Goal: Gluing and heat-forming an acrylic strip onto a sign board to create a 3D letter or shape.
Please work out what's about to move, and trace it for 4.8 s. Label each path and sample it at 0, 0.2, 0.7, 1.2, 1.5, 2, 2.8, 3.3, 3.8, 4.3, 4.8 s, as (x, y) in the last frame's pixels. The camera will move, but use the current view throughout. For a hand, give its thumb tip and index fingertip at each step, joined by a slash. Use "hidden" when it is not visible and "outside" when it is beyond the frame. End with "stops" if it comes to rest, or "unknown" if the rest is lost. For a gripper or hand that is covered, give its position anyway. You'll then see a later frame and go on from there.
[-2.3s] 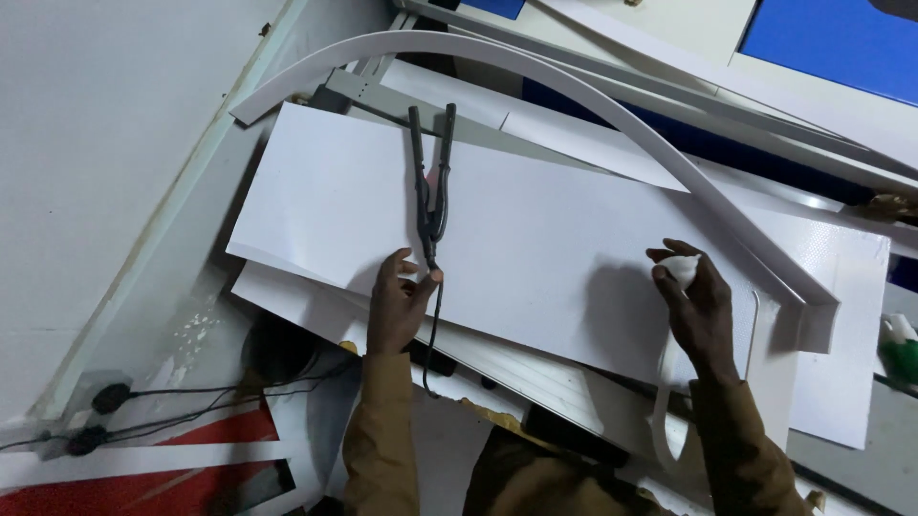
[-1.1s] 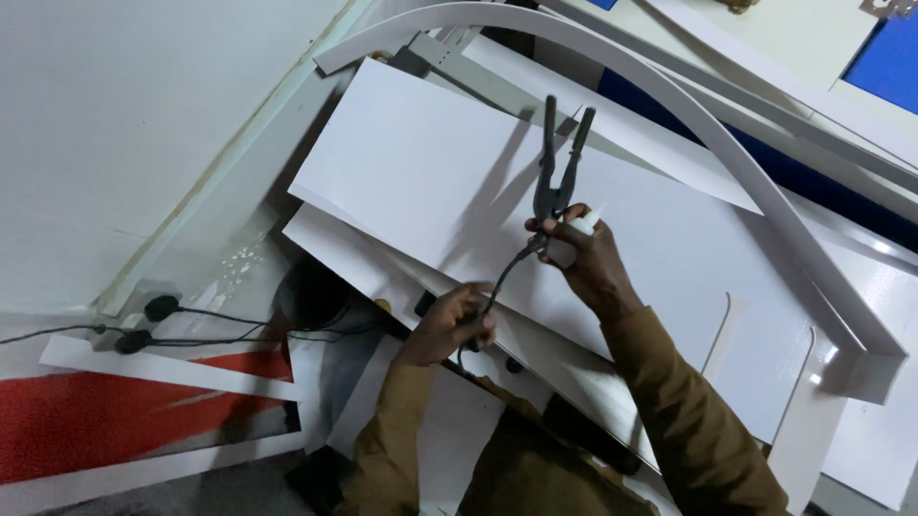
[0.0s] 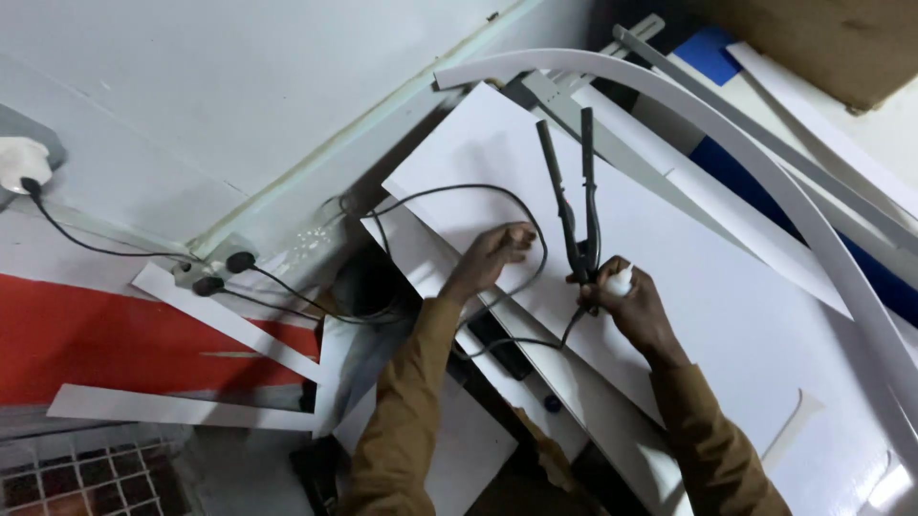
black hair straightener: (579, 236) (537, 233) (499, 228) (503, 243) (506, 244) (508, 224) (538, 251) (546, 267) (549, 279) (526, 291) (533, 290)
white glue bottle: (618, 282) (583, 289) (572, 301) (583, 299) (584, 302) (624, 267) (621, 278) stops
left hand: (526, 236)/(535, 228) (541, 259)/(540, 237) (537, 295)/(533, 236) (529, 287)/(516, 237) (513, 286)/(508, 232) (469, 232)/(538, 238) (501, 271)/(554, 290) (516, 301)/(557, 302) (513, 346)/(554, 289) (493, 349)/(535, 328) (498, 350)/(545, 321)
right hand: (567, 291)/(586, 289) (547, 299)/(560, 292) (543, 306)/(549, 290) (545, 303)/(548, 289) (557, 305)/(561, 277) (599, 266)/(625, 253) (540, 283)/(529, 255) (548, 266)/(537, 253) (531, 308)/(522, 281) (516, 319)/(515, 303) (525, 315)/(523, 303)

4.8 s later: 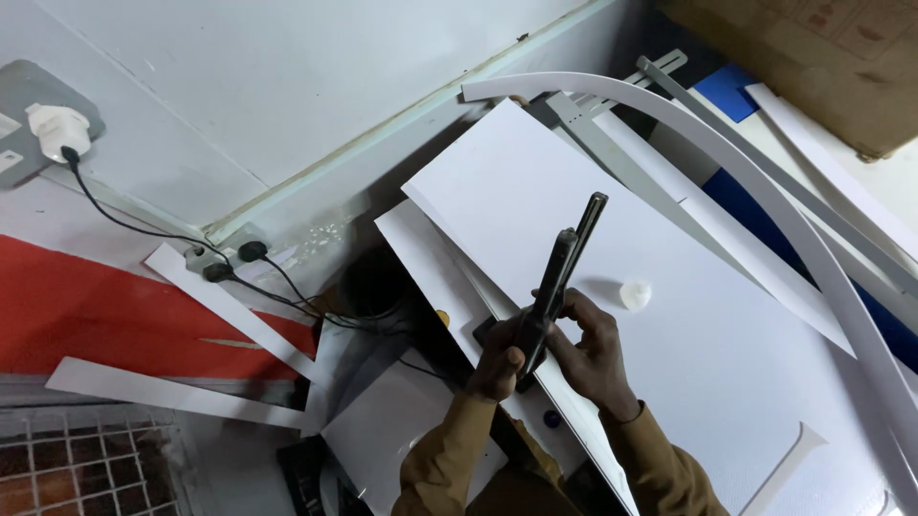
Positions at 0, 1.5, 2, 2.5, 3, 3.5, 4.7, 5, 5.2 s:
black hair straightener: (549, 294) (553, 296) (526, 238) (563, 220) stops
white glue bottle: (635, 294) (635, 294) (635, 294) (638, 287) (676, 327) (827, 470) outside outside outside
left hand: (514, 348)/(559, 325) (527, 334)/(550, 350) (532, 281)/(522, 288) (570, 248)/(545, 228) (664, 334)/(665, 302) (823, 490)/(826, 458) (860, 514)/outside outside outside
right hand: (541, 318)/(539, 306) (549, 310)/(557, 301) (624, 300)/(613, 290) (621, 293)/(657, 277) (658, 338)/(663, 312) (794, 473)/(814, 467) outside outside outside

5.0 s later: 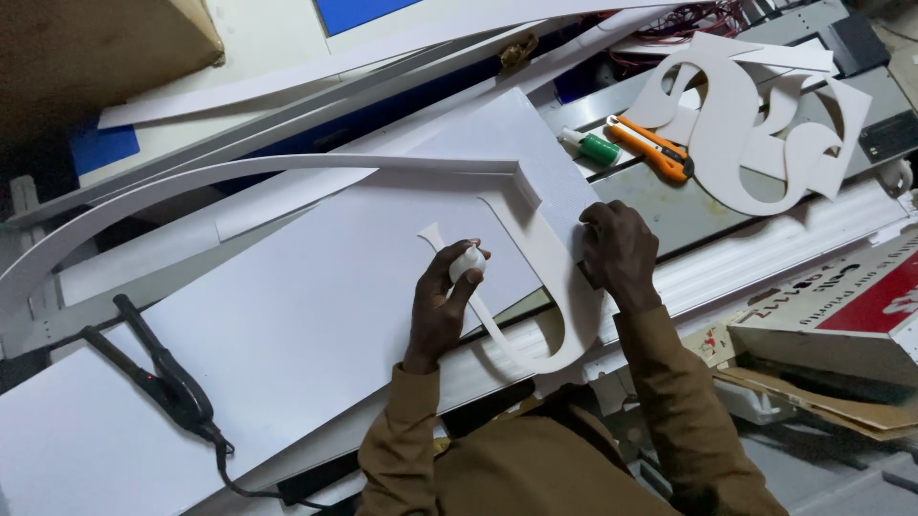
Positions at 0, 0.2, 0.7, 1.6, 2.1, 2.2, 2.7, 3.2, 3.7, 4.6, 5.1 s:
white glue bottle: (468, 265) (466, 266) (453, 268) (483, 279) (526, 302) (530, 310) (645, 358) (667, 346) (666, 324) (658, 319) (651, 320)
orange utility knife: (650, 151) (650, 151) (650, 151) (650, 151) (650, 151) (637, 132) (646, 163) (708, 277) (694, 280) (678, 279) (677, 273)
left hand: (478, 269)/(475, 240) (480, 272)/(478, 248) (472, 272)/(471, 246) (495, 282)/(502, 253) (532, 295)/(537, 283) (539, 294)/(546, 288) (641, 329)/(641, 294) (662, 318)/(651, 285) (660, 299)/(646, 267) (647, 297)/(639, 267) (644, 295)/(641, 266)
right hand: (590, 230)/(587, 220) (589, 235)/(582, 214) (581, 217)/(579, 218) (509, 247)/(512, 259) (597, 210)/(589, 203) (636, 175)/(646, 149) (674, 197)/(680, 151) (741, 296)/(721, 289) (736, 310)/(730, 283) (716, 305)/(711, 278) (722, 301)/(714, 276)

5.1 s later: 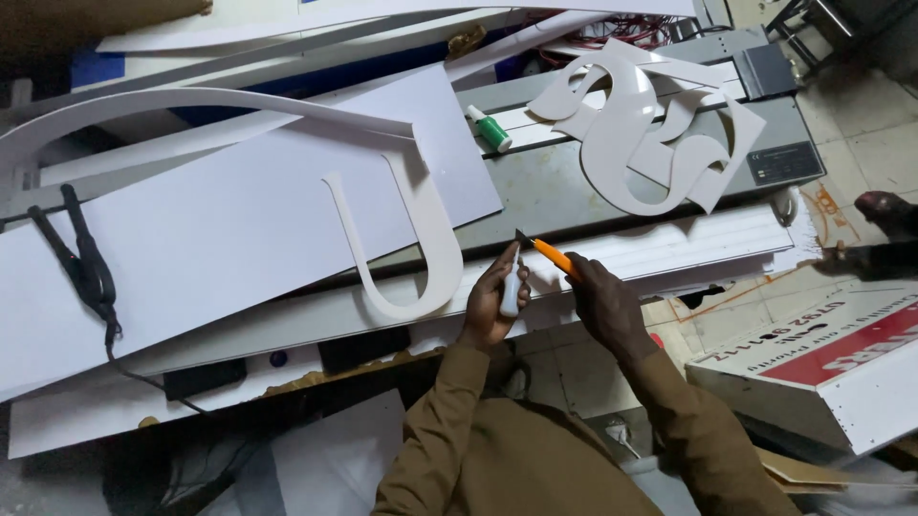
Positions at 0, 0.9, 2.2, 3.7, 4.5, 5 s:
white glue bottle: (511, 291) (508, 291) (507, 290) (504, 286) (494, 294) (428, 248)
orange utility knife: (555, 258) (555, 262) (554, 255) (558, 258) (564, 185) (569, 194)
left hand: (508, 267)/(518, 244) (508, 265)/(519, 242) (505, 264)/(518, 243) (504, 261)/(517, 243) (489, 271)/(497, 243) (424, 238)/(427, 218)
right hand: (570, 282)/(566, 257) (566, 286)/(566, 262) (570, 282)/(566, 265) (562, 274)/(569, 268) (560, 217)/(584, 178) (424, 263)/(430, 233)

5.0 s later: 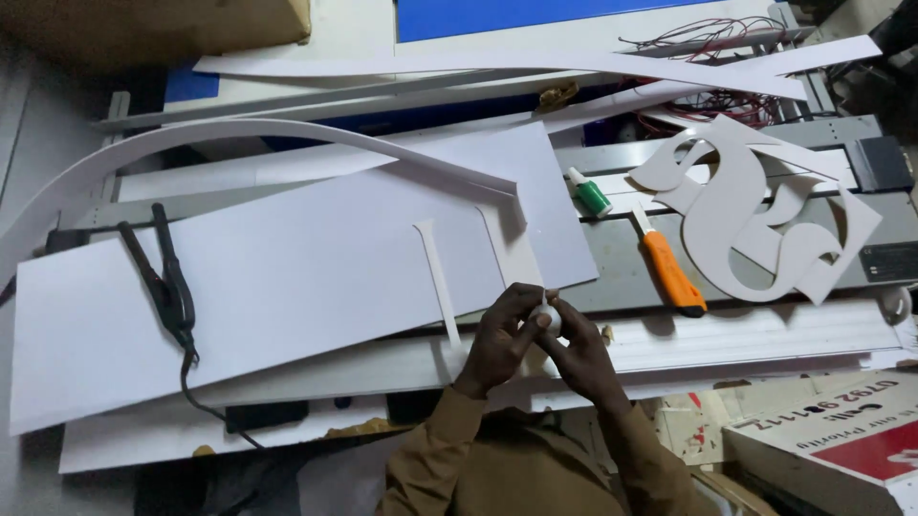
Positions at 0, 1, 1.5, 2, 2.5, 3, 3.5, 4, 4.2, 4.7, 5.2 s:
white glue bottle: (544, 318) (579, 207) (579, 207) (579, 207) (579, 207) (576, 212) (538, 239) stops
long curved white acrylic strip: (265, 128) (315, 184) (333, 184) (330, 189) (318, 189) (315, 179) (324, 179) (320, 188) (316, 198) stops
left hand: (547, 312)/(551, 291) (478, 199)/(494, 195) (494, 176)/(492, 186) (479, 183)/(482, 194) (469, 187)/(480, 193) (500, 196)/(494, 202) (509, 180)/(491, 209) (507, 186)/(492, 216) stops
right hand: (531, 330)/(539, 298) (549, 241)/(555, 233) (513, 208)/(522, 180) (513, 203)/(517, 185) (556, 238)/(575, 225) (562, 211)/(579, 192) (522, 237)/(541, 227) (522, 220)/(544, 223) stops

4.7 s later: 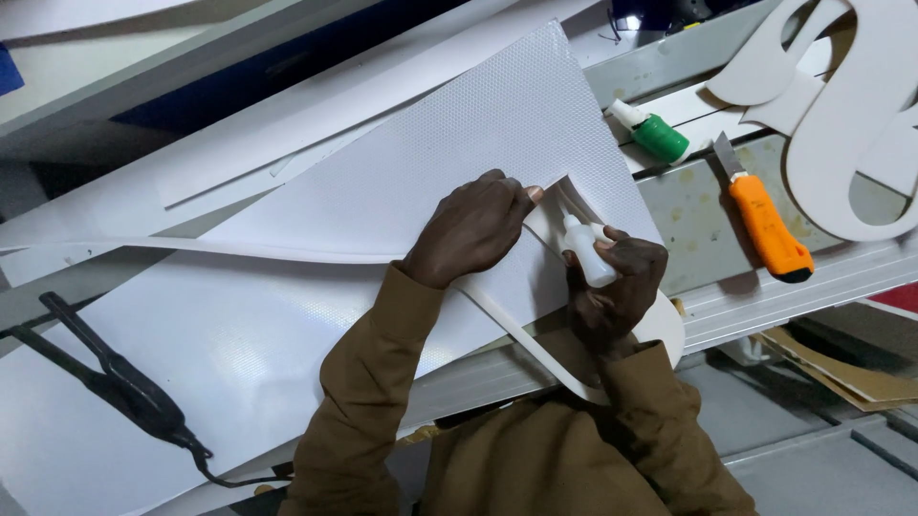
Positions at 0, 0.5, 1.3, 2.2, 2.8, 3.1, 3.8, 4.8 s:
white glue bottle: (588, 252) (589, 252) (584, 264) (577, 267) (620, 259) (670, 221) (519, 115) (519, 115)
green spray bottle with white top: (654, 133) (654, 133) (654, 133) (654, 133) (654, 133) (654, 133) (654, 133) (611, 256)
long curved white acrylic strip: (258, 251) (257, 252) (255, 253) (250, 279) (250, 247) (240, 247) (265, 227) (233, 239)
left hand: (530, 184)/(513, 224) (532, 186)/(508, 229) (531, 183)/(507, 230) (530, 186)/(501, 235) (539, 190)/(521, 212) (539, 195)/(527, 225) (532, 193)/(517, 202) (538, 190)/(515, 183)
right hand: (566, 247)/(600, 249) (566, 251)/(600, 249) (560, 264)/(589, 254) (556, 271)/(582, 259) (612, 263)/(641, 256) (646, 224)/(688, 192) (614, 103)/(624, 57) (602, 245)/(597, 266)

